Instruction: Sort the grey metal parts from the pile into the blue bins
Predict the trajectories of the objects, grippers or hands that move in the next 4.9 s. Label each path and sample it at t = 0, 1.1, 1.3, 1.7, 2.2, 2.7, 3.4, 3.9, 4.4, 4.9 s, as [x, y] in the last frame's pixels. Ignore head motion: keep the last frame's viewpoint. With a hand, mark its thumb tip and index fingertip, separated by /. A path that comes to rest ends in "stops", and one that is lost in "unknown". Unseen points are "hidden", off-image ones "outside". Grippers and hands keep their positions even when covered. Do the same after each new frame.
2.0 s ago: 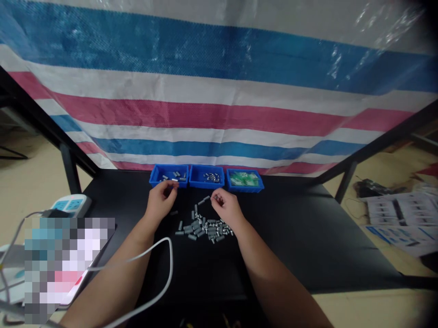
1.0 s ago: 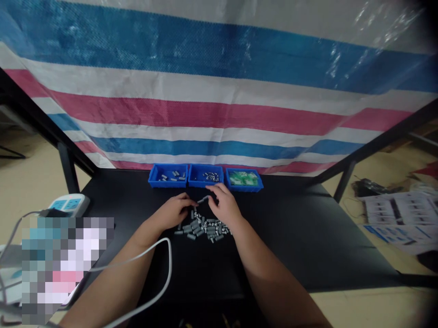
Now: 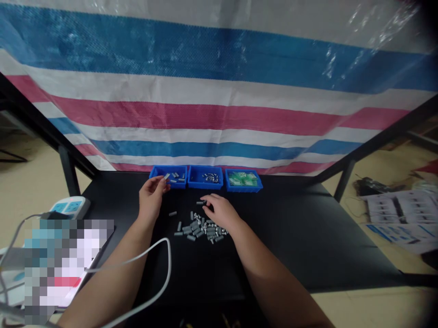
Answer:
grey metal cylinder: hidden hidden hidden hidden hidden [197, 206] [164, 180] hidden hidden hidden
small silver screw: hidden [199, 208] [203, 200] hidden hidden hidden hidden hidden hidden hidden
small silver screw: hidden hidden hidden hidden hidden hidden hidden hidden [207, 207] [209, 196]
left hand: [167, 179]/[165, 177] [188, 201]/[189, 199] [190, 207]/[193, 207] [190, 209]/[194, 208] [191, 215]/[197, 212] [197, 210]/[199, 203] [174, 184]/[168, 173] [175, 187]/[173, 182] [188, 199]/[188, 197] [193, 214]/[198, 215]
right hand: [206, 206]/[200, 200] [199, 209]/[197, 211] [204, 198]/[203, 197] [211, 190]/[212, 181] [207, 204]/[202, 200] [199, 210]/[199, 207] [201, 225]/[197, 224] [202, 222]/[202, 223] [208, 210]/[207, 209] [209, 198]/[209, 199]

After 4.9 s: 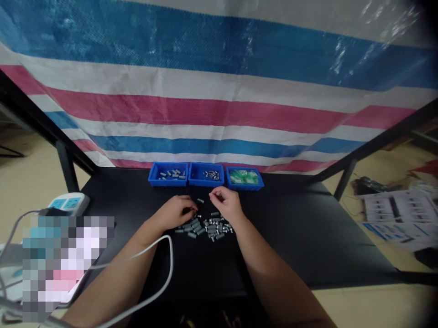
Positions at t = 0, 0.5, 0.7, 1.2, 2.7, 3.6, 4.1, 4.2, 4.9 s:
small silver screw: [210, 194] [210, 191] [206, 196] [208, 194] [221, 190] hidden hidden hidden hidden
small silver screw: hidden hidden hidden hidden hidden hidden hidden [221, 209] [218, 195]
left hand: [194, 211]/[199, 212] [193, 209]/[198, 210] [191, 205]/[193, 205] [183, 198]/[186, 197] [188, 209]/[194, 207] [166, 175]/[165, 174] [174, 185]/[176, 183] [175, 186]/[176, 184] [181, 190]/[182, 188]
right hand: [210, 196]/[210, 197] [211, 193]/[209, 192] [209, 197]/[206, 196] [211, 196]/[207, 194] [224, 192]/[220, 191] [222, 204]/[219, 206] [223, 210]/[221, 208] [223, 212]/[220, 209] [220, 195]/[218, 195]

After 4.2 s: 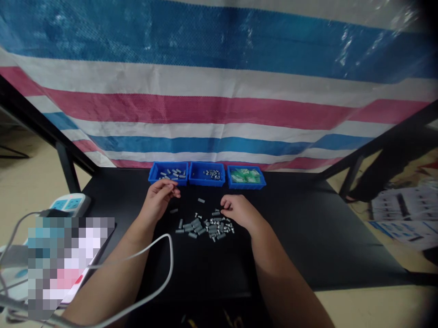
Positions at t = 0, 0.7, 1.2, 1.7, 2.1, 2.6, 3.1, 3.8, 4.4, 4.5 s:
small silver screw: [222, 209] [218, 195] hidden hidden hidden hidden hidden hidden hidden hidden
small silver screw: hidden hidden hidden hidden [213, 205] [215, 194] [213, 197] [208, 201] [211, 192] [214, 185]
left hand: [174, 186]/[176, 184] [181, 189]/[181, 187] [182, 190]/[183, 188] [187, 196]/[188, 192] [190, 209]/[194, 206] [173, 219]/[184, 210] [182, 202]/[182, 199] [179, 186]/[178, 181] [190, 221]/[190, 214] [188, 224]/[190, 216]
right hand: [224, 211]/[222, 209] [221, 194]/[219, 195] [222, 182]/[222, 175] [214, 208]/[214, 208] [215, 205]/[213, 207] [214, 194]/[217, 194] [213, 196]/[214, 198] [208, 203]/[208, 203] [211, 195]/[210, 192] [215, 191]/[214, 182]

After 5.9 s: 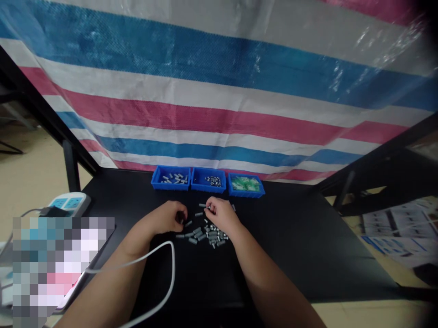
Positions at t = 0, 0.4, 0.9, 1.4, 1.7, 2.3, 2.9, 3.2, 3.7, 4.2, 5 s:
grey metal cylinder: [182, 217] [175, 190] hidden hidden hidden hidden hidden hidden hidden hidden hidden
grey metal cylinder: [188, 223] [188, 223] [188, 223] [188, 223] [188, 222] [187, 221] [160, 177] hidden hidden hidden hidden
grey metal cylinder: [198, 214] [198, 214] [198, 214] [198, 214] [198, 214] [198, 214] [198, 214] [198, 214] [198, 214] [198, 214] [182, 188]
small silver screw: [206, 209] [205, 208] [209, 205] [210, 198] hidden hidden hidden hidden hidden hidden hidden
small silver screw: hidden hidden [208, 219] [208, 219] [208, 219] [207, 214] [206, 211] [208, 205] [215, 197] hidden hidden
left hand: [180, 227]/[186, 223] [179, 194]/[179, 190] [167, 185]/[169, 183] [186, 213]/[192, 211] [188, 225]/[192, 221] [184, 224]/[192, 220] [166, 181]/[164, 178] [171, 186]/[172, 184] [191, 221]/[194, 218] [194, 219]/[196, 213] [184, 189]/[181, 188]
right hand: [206, 210]/[207, 209] [206, 209]/[208, 210] [209, 207]/[210, 208] [211, 200]/[211, 197] [221, 195]/[222, 182] [206, 209]/[206, 208] [207, 211]/[207, 212] [209, 205]/[207, 203] [214, 198]/[213, 199] [214, 197]/[214, 183] [213, 228]/[208, 227]

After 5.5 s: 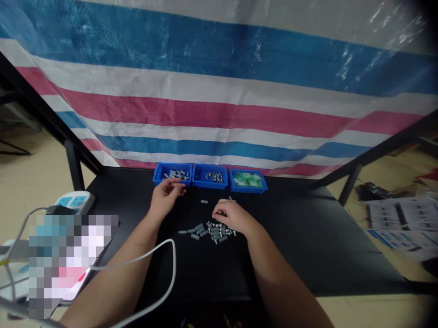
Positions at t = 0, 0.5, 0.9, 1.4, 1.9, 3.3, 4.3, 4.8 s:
grey metal cylinder: [204, 201] [204, 203] [204, 204] [204, 202] [179, 177] hidden hidden hidden
grey metal cylinder: [182, 232] [182, 232] [182, 232] [182, 232] [182, 232] [185, 225] [172, 178] hidden
small silver screw: [214, 215] [214, 194] hidden hidden hidden hidden hidden hidden
small silver screw: hidden hidden hidden hidden [218, 219] [218, 186] hidden hidden
left hand: [184, 185]/[181, 181] [201, 214]/[210, 201] [199, 212]/[207, 206] [201, 207]/[206, 205] [177, 184]/[181, 179] [184, 230]/[189, 229] [172, 178]/[172, 181] [172, 178]/[169, 177]
right hand: [214, 215]/[214, 217] [216, 199]/[214, 193] [219, 192]/[220, 172] [217, 221]/[216, 219] [221, 220]/[219, 223] [219, 190]/[219, 177] [221, 217]/[223, 216] [223, 216]/[222, 215]

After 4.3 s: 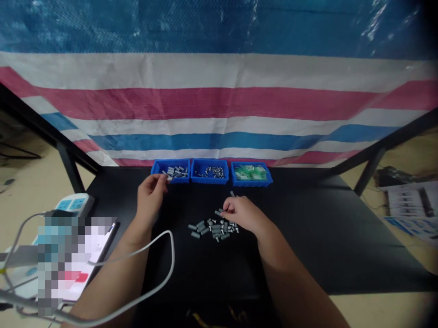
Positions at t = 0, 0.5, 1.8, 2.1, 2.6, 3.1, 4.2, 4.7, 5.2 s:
small silver screw: hidden [223, 212] [225, 184] hidden hidden hidden hidden hidden hidden
small silver screw: hidden hidden hidden hidden hidden hidden [210, 213] [214, 195] hidden
left hand: [165, 177]/[167, 179] [165, 177]/[164, 176] [190, 229]/[196, 225] [191, 222]/[196, 221] [192, 213]/[196, 211] stops
right hand: [221, 214]/[224, 213] [223, 212]/[222, 211] [227, 184]/[226, 181] [215, 205]/[211, 202] [205, 218]/[200, 217] [206, 210]/[203, 212] [212, 212]/[210, 214] [216, 194]/[217, 193] [223, 183]/[220, 167]

